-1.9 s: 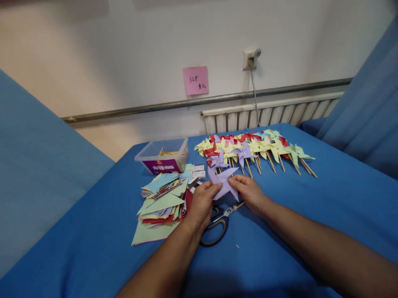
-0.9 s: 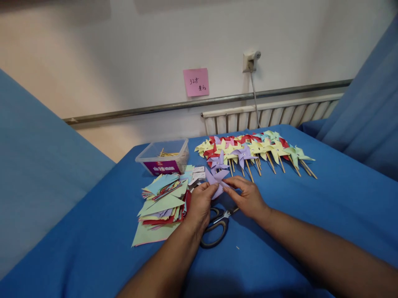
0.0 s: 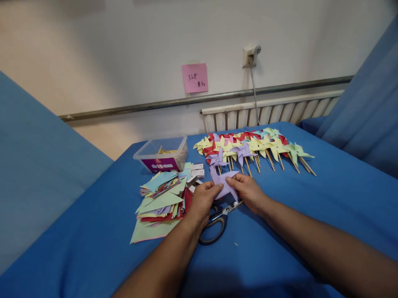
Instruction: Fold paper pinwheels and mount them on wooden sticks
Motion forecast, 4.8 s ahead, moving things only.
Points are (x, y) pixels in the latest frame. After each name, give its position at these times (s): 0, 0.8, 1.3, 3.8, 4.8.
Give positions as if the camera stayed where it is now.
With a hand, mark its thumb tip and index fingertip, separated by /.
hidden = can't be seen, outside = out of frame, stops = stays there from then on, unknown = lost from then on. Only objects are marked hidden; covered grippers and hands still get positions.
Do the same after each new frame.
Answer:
purple paper pinwheel: (224, 183) (224, 183) (221, 181) hidden (217, 166)
wooden stick: hidden hidden hidden (153, 146) (226, 180)
left hand: (224, 184)/(222, 189) (226, 186)/(222, 189) (222, 184)/(220, 187) (230, 191)/(226, 199) (218, 169)/(216, 170)
right hand: (227, 178)/(230, 185) (224, 184)/(227, 185) (226, 179)/(231, 183) (155, 138)/(155, 138) (230, 167)/(234, 168)

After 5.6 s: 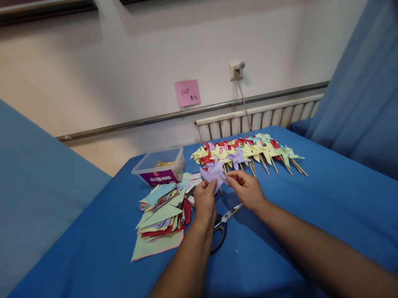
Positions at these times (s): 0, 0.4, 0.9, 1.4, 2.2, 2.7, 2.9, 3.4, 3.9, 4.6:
wooden stick: (231, 183) (230, 189) stops
right hand: (226, 179)/(224, 178) (223, 182)/(224, 183) (225, 182)/(227, 185) (223, 185)/(224, 184) stops

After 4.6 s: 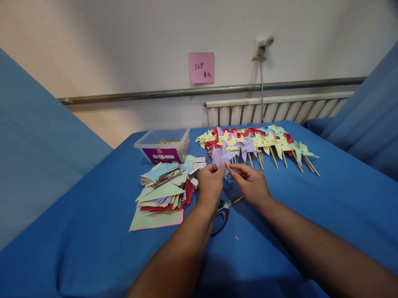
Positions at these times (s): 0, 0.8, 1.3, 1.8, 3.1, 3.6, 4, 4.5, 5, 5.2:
wooden stick: (234, 178) (233, 177) (233, 177) (233, 177) (234, 176) (234, 175) (233, 174) (231, 172) stops

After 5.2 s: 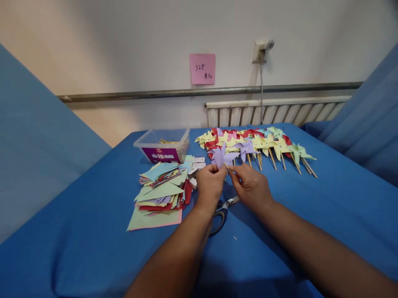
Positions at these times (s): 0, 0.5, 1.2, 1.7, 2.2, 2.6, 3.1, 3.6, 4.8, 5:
wooden stick: (229, 171) (230, 172) (231, 172) (233, 174) (234, 174) (232, 175) (231, 174) (231, 174) (233, 178) (234, 179)

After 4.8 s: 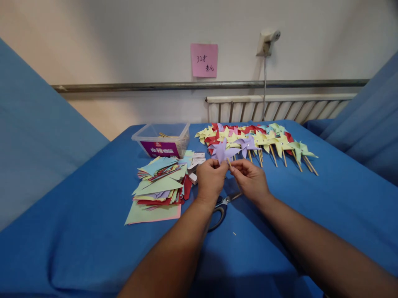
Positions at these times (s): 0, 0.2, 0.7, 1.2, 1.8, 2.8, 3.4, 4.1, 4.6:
left hand: (226, 162)/(223, 173) (227, 161)/(224, 172) (226, 161)/(223, 171) (226, 162)/(224, 171) (226, 161)/(224, 171) (228, 162)/(225, 171) (230, 161)/(227, 172) (232, 163)/(229, 171) (233, 161)/(231, 164)

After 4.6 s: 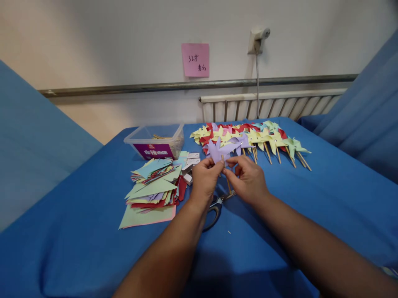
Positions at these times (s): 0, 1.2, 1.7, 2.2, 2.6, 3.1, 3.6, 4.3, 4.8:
purple paper pinwheel: (220, 152) (228, 161) (218, 153) (214, 153) (216, 149) (222, 146) (215, 153) (228, 162) (230, 168)
wooden stick: (228, 180) (230, 185) (226, 176) (224, 173) (224, 165) (227, 166) (216, 176) (219, 187) (219, 188)
left hand: (226, 161)/(223, 164) (231, 167)/(227, 171) (220, 160)/(218, 160) (217, 159)/(214, 160) (221, 157)/(219, 155) (209, 152)/(206, 150) (215, 155)/(212, 156) (230, 166)/(228, 161) (231, 168)/(229, 163)
right hand: (225, 170)/(226, 164) (229, 161)/(227, 159) (220, 169)/(220, 172) (218, 170)/(222, 172) (221, 165)/(226, 169) (226, 162)/(225, 166) (219, 172)/(219, 174) (233, 159)/(229, 155) (236, 155)/(230, 157)

